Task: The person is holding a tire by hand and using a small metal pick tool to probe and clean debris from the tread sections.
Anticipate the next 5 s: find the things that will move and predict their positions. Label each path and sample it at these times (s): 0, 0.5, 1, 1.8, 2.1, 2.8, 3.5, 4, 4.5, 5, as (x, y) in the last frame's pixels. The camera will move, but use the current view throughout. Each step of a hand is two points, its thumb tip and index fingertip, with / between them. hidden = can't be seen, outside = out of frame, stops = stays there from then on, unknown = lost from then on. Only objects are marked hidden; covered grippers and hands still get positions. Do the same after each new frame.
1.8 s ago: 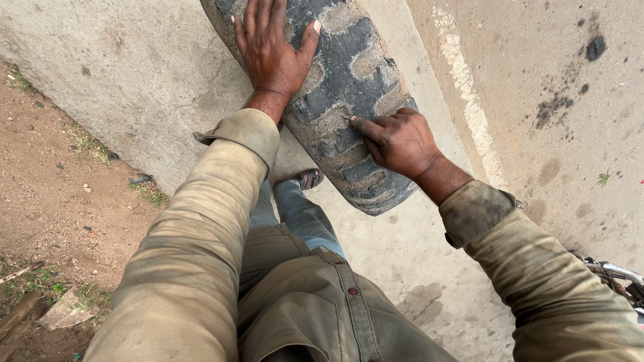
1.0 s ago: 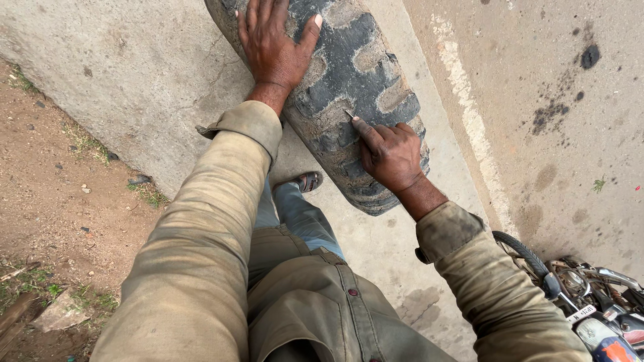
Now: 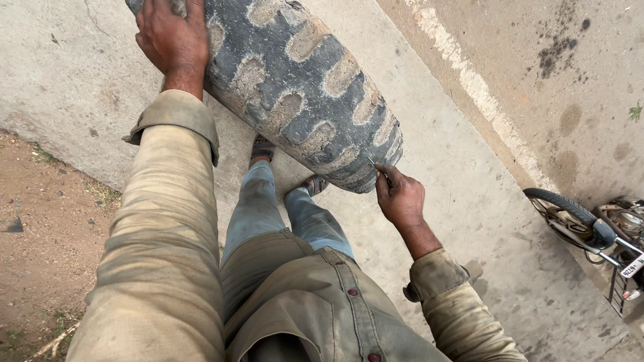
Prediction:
large worn black tire: (287, 80) (257, 72) (252, 84) (246, 83) (235, 71) (168, 15) outside outside outside outside
small metal pick tool: (372, 163) (333, 150) (339, 153) (319, 141) (306, 128) (238, 64) outside (209, 14) outside outside
left hand: outside (264, 128)/(204, 107) (224, 91)/(158, 79) (200, 75)/(137, 74) (176, 55)/(116, 55) outside (103, 20)/(71, 38) outside outside outside
right hand: (380, 174)/(378, 167) (341, 160)/(339, 151) (349, 169)/(346, 155) (326, 153)/(323, 143) (313, 141)/(310, 129) (249, 87)/(243, 69) outside (221, 29)/(218, 19) outside outside

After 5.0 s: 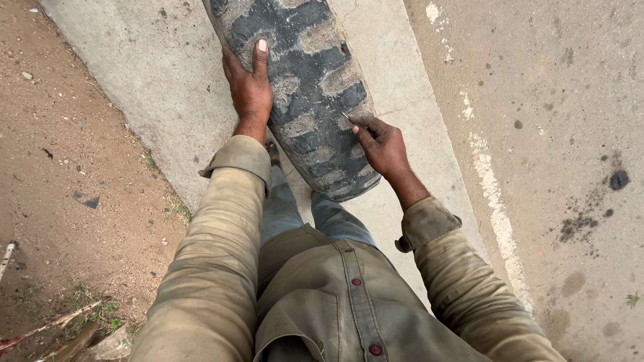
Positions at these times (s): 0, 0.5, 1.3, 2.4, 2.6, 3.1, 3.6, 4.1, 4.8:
large worn black tire: (302, 85) (297, 71) (287, 64) (268, 47) (263, 43) (259, 34) (274, 38) (274, 41) (263, 31)
small metal pick tool: (347, 117) (351, 121) (337, 93) (316, 93) (308, 77) (278, 27) (297, 45) (296, 51) (297, 51)
left hand: (261, 51)/(222, 49) outside (262, 39)/(206, 32) (227, 5)/(181, 10) (233, 9)/(179, 10) (270, 42)/(204, 29) (302, 76)/(233, 53) (303, 79)/(232, 56) (316, 92)/(243, 49)
right hand: (355, 130)/(351, 120) (356, 132)/(355, 123) (344, 106)/(344, 98) (324, 106)/(324, 99) (314, 90)/(314, 79) (287, 44)/(286, 31) (308, 57)/(307, 46) (307, 63)/(305, 51) (310, 59)/(305, 60)

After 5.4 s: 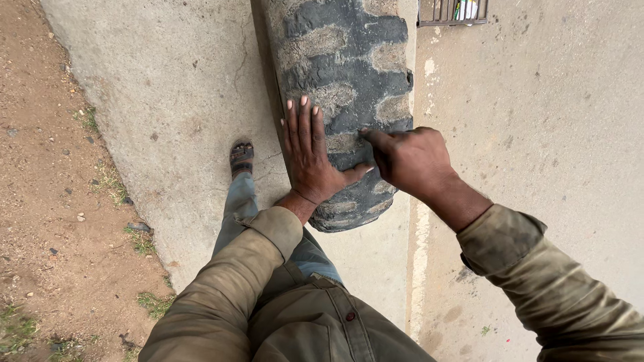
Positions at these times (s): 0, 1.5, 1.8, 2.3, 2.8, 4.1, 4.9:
large worn black tire: (340, 101) (340, 83) (341, 97) (348, 105) (353, 119) (335, 97) (320, 67)
small metal pick tool: (359, 134) (369, 131) (362, 124) (366, 113) (389, 129) (364, 147) (349, 123)
left hand: (372, 163)/(317, 106) (340, 154)/(316, 112) (339, 146)/(316, 103) (344, 133)/(318, 88) (345, 119)/(321, 75) (314, 57)/(260, 24) outside
right hand: (374, 147)/(367, 136) (374, 135)/(366, 129) (372, 133)/(372, 125) (372, 122)/(373, 116) (391, 147)/(391, 137) (365, 161)/(366, 152) (350, 135)/(351, 128)

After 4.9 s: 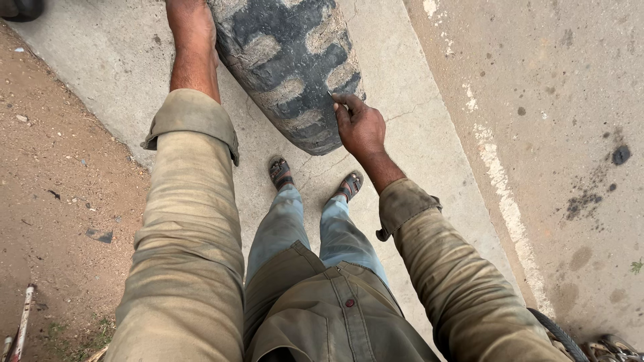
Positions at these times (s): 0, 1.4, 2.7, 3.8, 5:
large worn black tire: (292, 58) outside outside outside (301, 72)
small metal pick tool: (331, 96) (300, 34) outside (244, 98) (416, 164)
left hand: outside outside outside outside (268, 17)/outside
right hand: (336, 106)/(337, 100) (306, 45)/(306, 36) outside/(297, 18) (230, 94)/(236, 102) (412, 164)/(418, 152)

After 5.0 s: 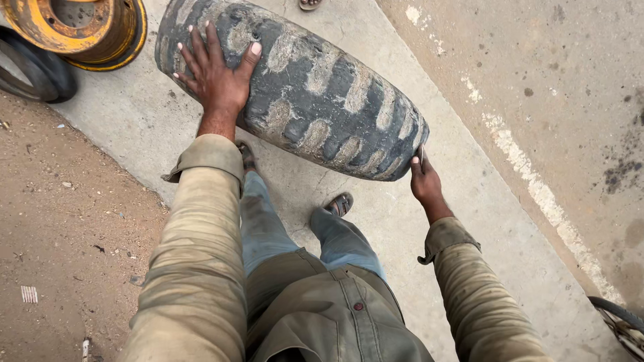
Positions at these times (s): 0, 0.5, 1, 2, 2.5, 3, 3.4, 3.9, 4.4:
large worn black tire: (294, 88) (333, 103) (357, 102) (397, 118) (415, 137) (427, 152) (438, 164) (435, 170) (438, 174)
small metal pick tool: (421, 154) (426, 175) (415, 164) (463, 196) (480, 217) (477, 210) (475, 216) (468, 223) (469, 224)
left hand: (255, 46)/(207, 19) (335, 82)/(288, 46) (318, 94)/(299, 61) (356, 125)/(335, 92) (373, 146)/(333, 102) (402, 178)/(361, 130) (424, 200)/(387, 153) (415, 205)/(379, 157) (413, 209)/(383, 156)
right hand: (416, 154)/(421, 143) (420, 178)/(413, 187) (417, 175)/(417, 170) (464, 206)/(463, 202) (482, 220)/(481, 218) (478, 224)/(477, 217) (477, 229)/(477, 222) (469, 235)/(470, 227) (473, 235)/(471, 229)

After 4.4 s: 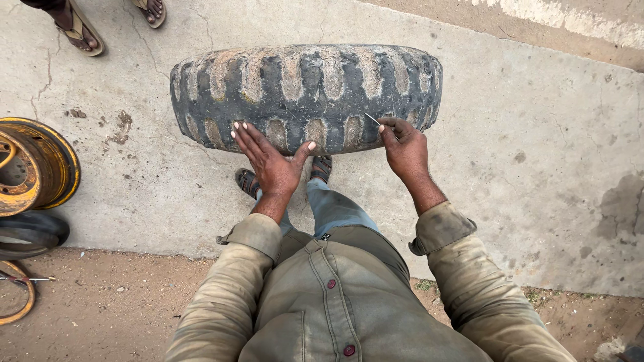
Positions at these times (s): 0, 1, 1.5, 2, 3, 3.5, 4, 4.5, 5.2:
large worn black tire: (306, 99) (342, 92) (365, 82) (385, 79) (406, 96) (441, 103) (486, 123) (502, 129) (511, 134)
small metal pick tool: (373, 120) (448, 113) (422, 122) (447, 119) (489, 165) (511, 172) (559, 170) (549, 171) (572, 185)
left hand: (312, 144)/(244, 123) (302, 129)/(245, 97) (347, 122)/(288, 88) (357, 124)/(307, 84) (377, 137)/(338, 78) (425, 146)/(394, 85) (489, 174)/(467, 118) (467, 162)/(450, 118) (487, 152)/(456, 102)
right hand: (382, 128)/(380, 122) (450, 120)/(452, 117) (428, 137)/(428, 126) (452, 131)/(450, 122) (490, 170)/(490, 165) (512, 178)/(511, 173) (559, 184)/(561, 175) (549, 184)/(550, 173) (572, 196)/(572, 188)

